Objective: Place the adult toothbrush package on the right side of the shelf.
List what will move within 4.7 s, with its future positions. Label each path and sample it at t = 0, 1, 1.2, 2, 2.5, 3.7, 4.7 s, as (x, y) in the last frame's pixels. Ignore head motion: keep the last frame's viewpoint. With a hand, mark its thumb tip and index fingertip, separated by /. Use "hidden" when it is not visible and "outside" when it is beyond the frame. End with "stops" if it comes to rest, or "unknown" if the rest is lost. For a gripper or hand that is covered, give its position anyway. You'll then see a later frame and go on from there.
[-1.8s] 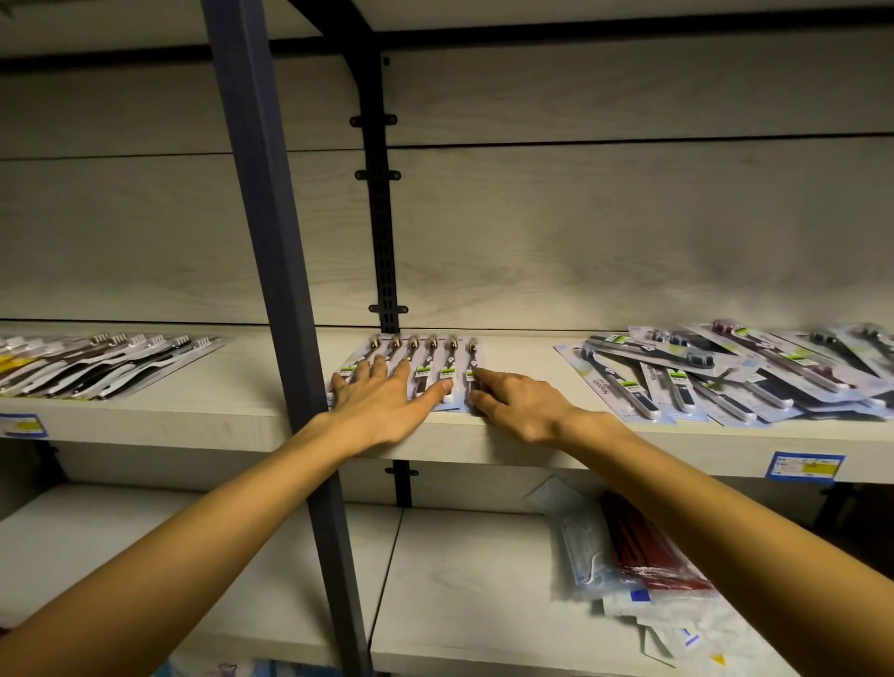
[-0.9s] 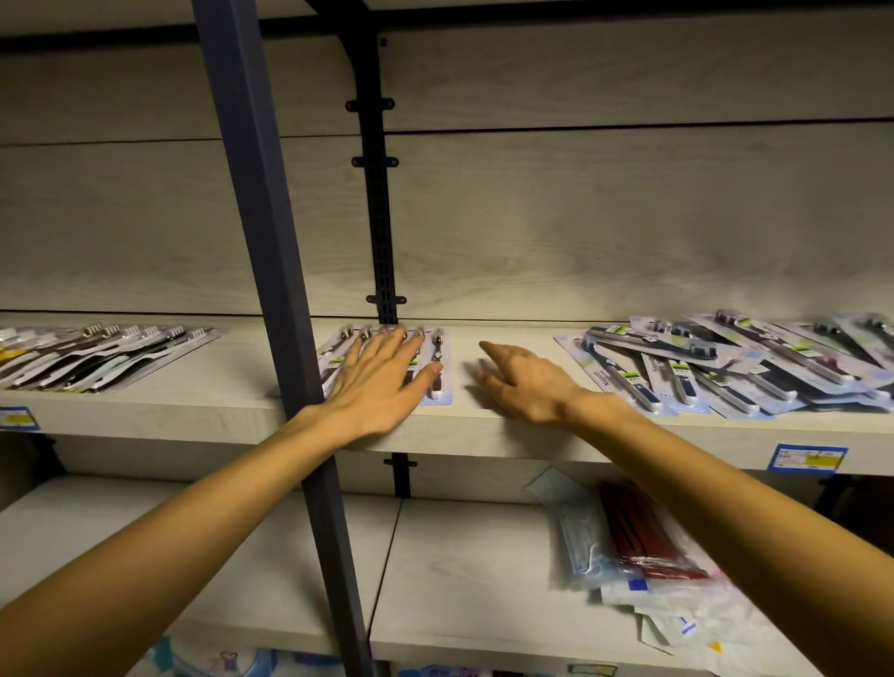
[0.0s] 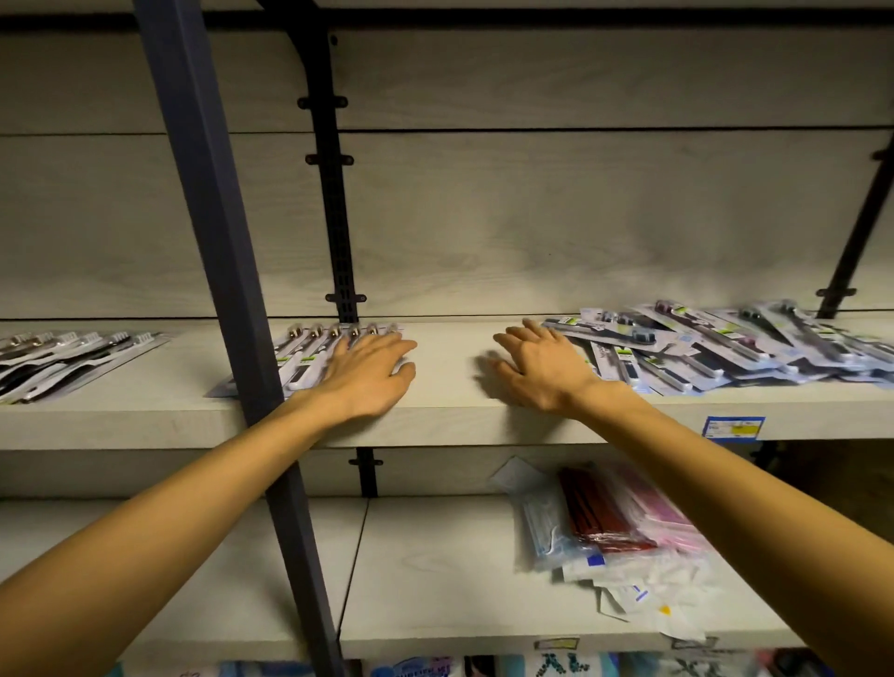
blue toothbrush pack: hidden (544, 365) (524, 362) (516, 361) (482, 345) (506, 366) (506, 378)
blue toothbrush pack: (608, 331) (585, 332) (568, 327) (571, 326) (536, 345) (532, 374) (535, 384)
blue toothbrush pack: (626, 366) (626, 366) (626, 366) (626, 366) (626, 366) (627, 360) (595, 367)
left hand: (416, 362)/(420, 341) (542, 335)/(529, 324) (525, 330)/(516, 310) (512, 317)/(502, 315) (501, 303)/(503, 297) (517, 314)/(506, 307) (539, 326)/(531, 327)
right hand: (499, 355)/(504, 334) (616, 338)/(615, 323) (583, 330)/(582, 315) (601, 340)/(610, 335) (586, 323)/(568, 318) (591, 311)/(596, 297) (559, 335)/(548, 321)

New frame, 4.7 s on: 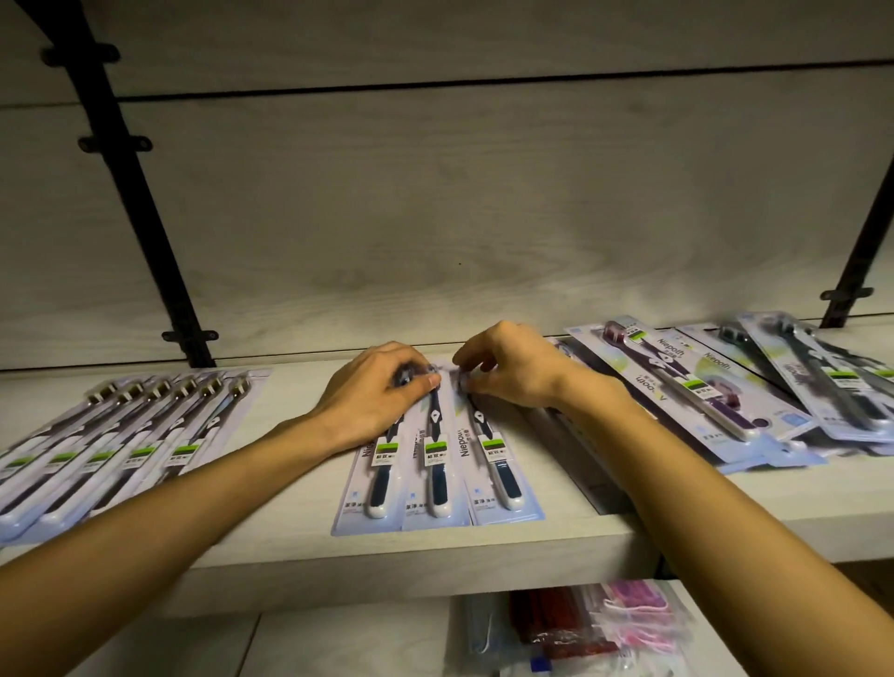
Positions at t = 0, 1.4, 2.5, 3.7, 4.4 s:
blue toothbrush pack: (380, 458) (354, 459) (342, 461) (342, 492) (323, 416)
blue toothbrush pack: (434, 454) (401, 451) (386, 456) (390, 467) (355, 416)
blue toothbrush pack: (493, 454) (443, 446) (435, 449) (429, 453) (393, 460)
blue toothbrush pack: (594, 468) (482, 448) (478, 454) (468, 458) (430, 454)
blue toothbrush pack: hidden (544, 450) (540, 449) (521, 490) (458, 417)
left hand: (437, 372)/(431, 369) (455, 375)/(448, 364) (475, 382)/(478, 362) (428, 424)/(427, 387) (384, 478)/(391, 418)
right hand: (466, 383)/(455, 360) (461, 375)/(466, 366) (506, 385)/(500, 364) (472, 420)/(475, 418) (448, 455)/(451, 427)

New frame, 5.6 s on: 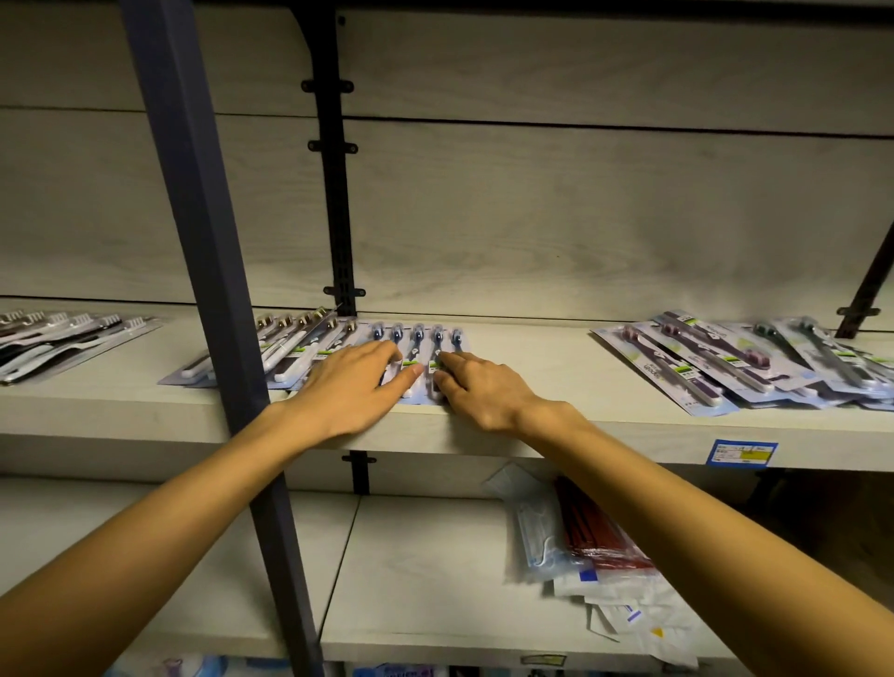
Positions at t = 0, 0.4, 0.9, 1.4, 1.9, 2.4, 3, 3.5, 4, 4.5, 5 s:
blue toothbrush pack: (395, 339) (387, 340) (399, 359) stops
blue toothbrush pack: (457, 346) (469, 368) stops
blue toothbrush pack: hidden hidden hidden hidden (707, 365) (707, 365) (707, 365) (699, 360) (662, 368) (624, 386) (560, 370)
purple toothbrush pack: (668, 370) (668, 370) (668, 370) (668, 370) (640, 371) (610, 341) (681, 369) (734, 345) (737, 346) (692, 356) (692, 356)
purple toothbrush pack: (715, 341) (715, 341) (715, 341) (702, 337) (710, 332) (690, 321) (692, 341) (689, 345) (685, 349) stops
left hand: (417, 368)/(396, 369) (425, 370)/(402, 343) (463, 371)/(435, 341) (645, 339)/(616, 328) (628, 327)/(617, 309) (602, 287)/(598, 272) (654, 322)/(643, 314) (648, 328)/(647, 320) (635, 370)/(625, 347) (505, 331)/(500, 315) (475, 334)/(463, 331)
right hand: (436, 373)/(442, 369) (478, 364)/(485, 352) (503, 369)/(513, 376) (698, 348)/(710, 333) (717, 351)/(727, 317) (728, 333)/(705, 297) (693, 328)/(698, 314) (696, 356)/(710, 330) (686, 359)/(701, 328) (571, 352)/(572, 350) (544, 339)/(530, 315)

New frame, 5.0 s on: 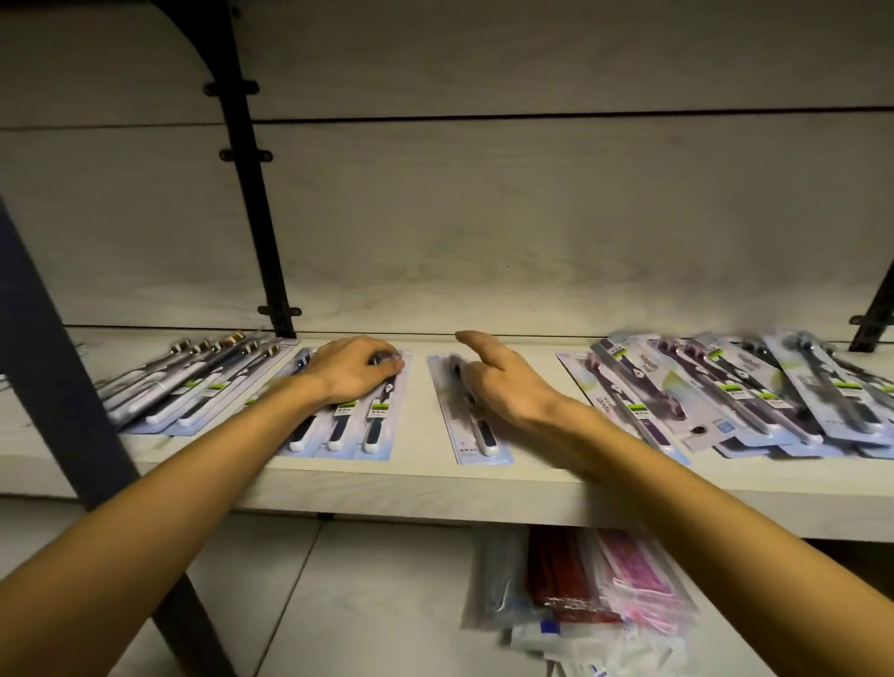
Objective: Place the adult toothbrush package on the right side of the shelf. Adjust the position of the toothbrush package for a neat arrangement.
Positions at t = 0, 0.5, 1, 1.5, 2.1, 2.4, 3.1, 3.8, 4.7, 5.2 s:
blue toothbrush pack: (472, 412) (415, 408) (433, 392) stops
purple toothbrush pack: (629, 405) (629, 405) (645, 408) (660, 412) (624, 406) (604, 413) (574, 409) (540, 401) (530, 433) (530, 433)
purple toothbrush pack: (645, 380) (645, 380) (645, 380) (645, 380) (612, 386) (598, 404) (568, 405) (553, 399) (571, 376) (590, 405)
purple toothbrush pack: (729, 391) (729, 391) (729, 391) (729, 391) (729, 391) (665, 383) (603, 425) stops
purple toothbrush pack: hidden hidden hidden hidden hidden hidden (649, 385) (650, 419) stops
left hand: (403, 359)/(398, 354) (403, 354)/(398, 351) (483, 356)/(475, 342) (619, 371)/(598, 359) (569, 351)/(553, 349) (558, 356)/(548, 352) (530, 348)/(521, 344) (504, 340)/(502, 334) (529, 386)/(541, 350) (558, 383)/(563, 377)
right hand: (469, 369)/(462, 337) (420, 390)/(430, 390) (551, 362)/(560, 344) (659, 400)/(674, 397) (631, 417)/(634, 407) (625, 410)/(616, 376) (654, 417)/(643, 386) (553, 426)/(555, 414) (632, 391)/(618, 374) (664, 366)/(671, 373)

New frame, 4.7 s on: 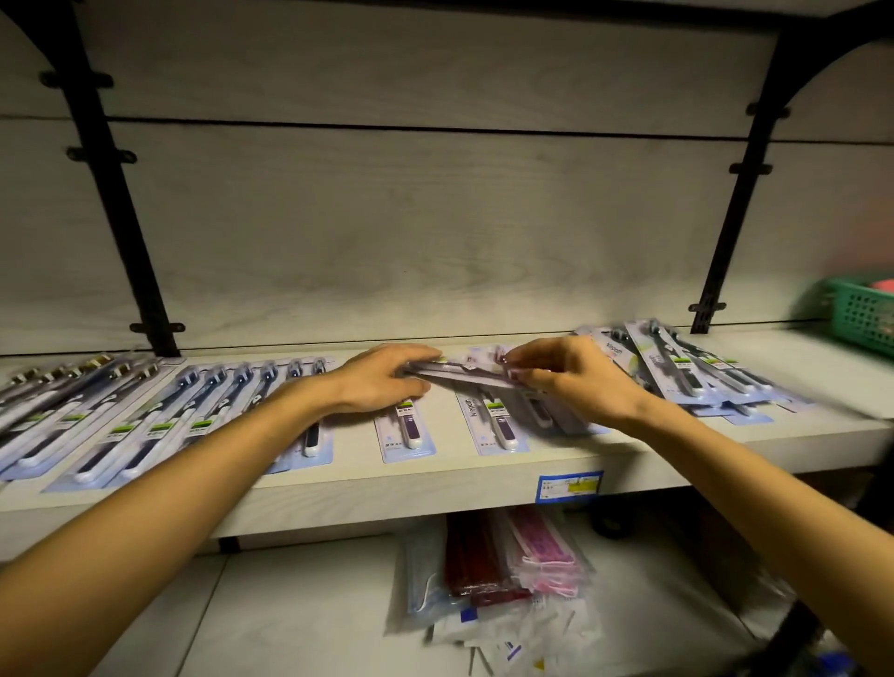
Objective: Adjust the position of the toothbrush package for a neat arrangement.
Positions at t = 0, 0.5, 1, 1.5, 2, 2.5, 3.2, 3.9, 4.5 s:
purple toothbrush pack: (405, 419) (405, 419) (405, 419) (373, 407) (423, 388) (432, 375) (454, 379) (481, 383) (491, 382)
purple toothbrush pack: (461, 371) (477, 396) (438, 401) (453, 389) (453, 389) (453, 389) (477, 382) (498, 383) (506, 383)
purple toothbrush pack: (597, 373) (597, 373) (597, 373) (597, 373) (597, 373) (597, 373) (597, 373) (602, 383) (585, 395)
left hand: (430, 386)/(441, 351) (454, 380)/(459, 374) (417, 361)/(422, 363) (371, 377)/(378, 358) (413, 360)/(418, 350) (401, 342)/(400, 331) (433, 352)/(432, 354) (488, 362)/(471, 358) (476, 351)/(461, 347)
right hand: (518, 381)/(506, 367) (547, 357)/(554, 363) (455, 359)/(461, 350) (431, 368)/(427, 345) (463, 362)/(471, 355) (463, 360)/(464, 337) (483, 357)/(481, 349) (507, 350)/(495, 346) (505, 350)/(492, 345)

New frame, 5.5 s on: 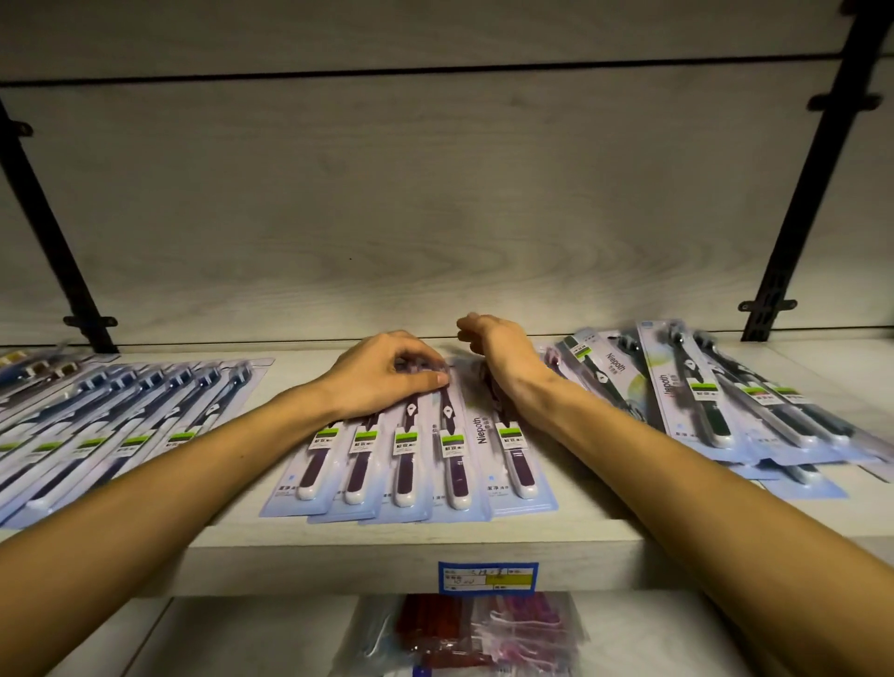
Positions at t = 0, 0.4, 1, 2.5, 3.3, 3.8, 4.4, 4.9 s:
purple toothbrush pack: (316, 449) (321, 445) (314, 451) (344, 379) (287, 418) (223, 408) (214, 441) (214, 441)
purple toothbrush pack: (362, 444) (364, 446) (356, 444) (367, 378) (330, 411) (262, 401) (250, 437) (250, 437)
purple toothbrush pack: (405, 444) (408, 444) (404, 443) (400, 425) (385, 421) (301, 433) (290, 433) (290, 433)
purple toothbrush pack: (453, 445) (456, 446) (447, 445) (438, 433) (417, 434) (336, 414) stops
purple toothbrush pack: (513, 444) (511, 438) (487, 445) (461, 382) (446, 407) (369, 419) (369, 419) hidden
purple toothbrush pack: (562, 371) (586, 434) (545, 447) (482, 375) (476, 402) (415, 438) (397, 384) hidden
dark green toothbrush pack: (603, 377) (603, 377) (603, 377) (603, 377) (603, 377) (603, 377) (618, 391) (575, 403)
dark green toothbrush pack: (697, 391) (697, 391) (697, 391) (697, 391) (697, 391) (697, 391) (691, 385) (661, 383)
left hand: (444, 379)/(446, 367) (449, 377)/(447, 366) (458, 377)/(452, 350) (417, 437)/(426, 388) (380, 510)/(385, 418) (269, 527)/(304, 408) (615, 379)/(619, 340) (565, 401)/(595, 380)
right hand: (466, 321)/(453, 326) (516, 352)/(500, 346) (474, 314)/(468, 329) (444, 413)/(444, 394) (431, 479)/(426, 442) (395, 444)/(409, 395) (687, 353)/(700, 318) (645, 328)/(634, 313)

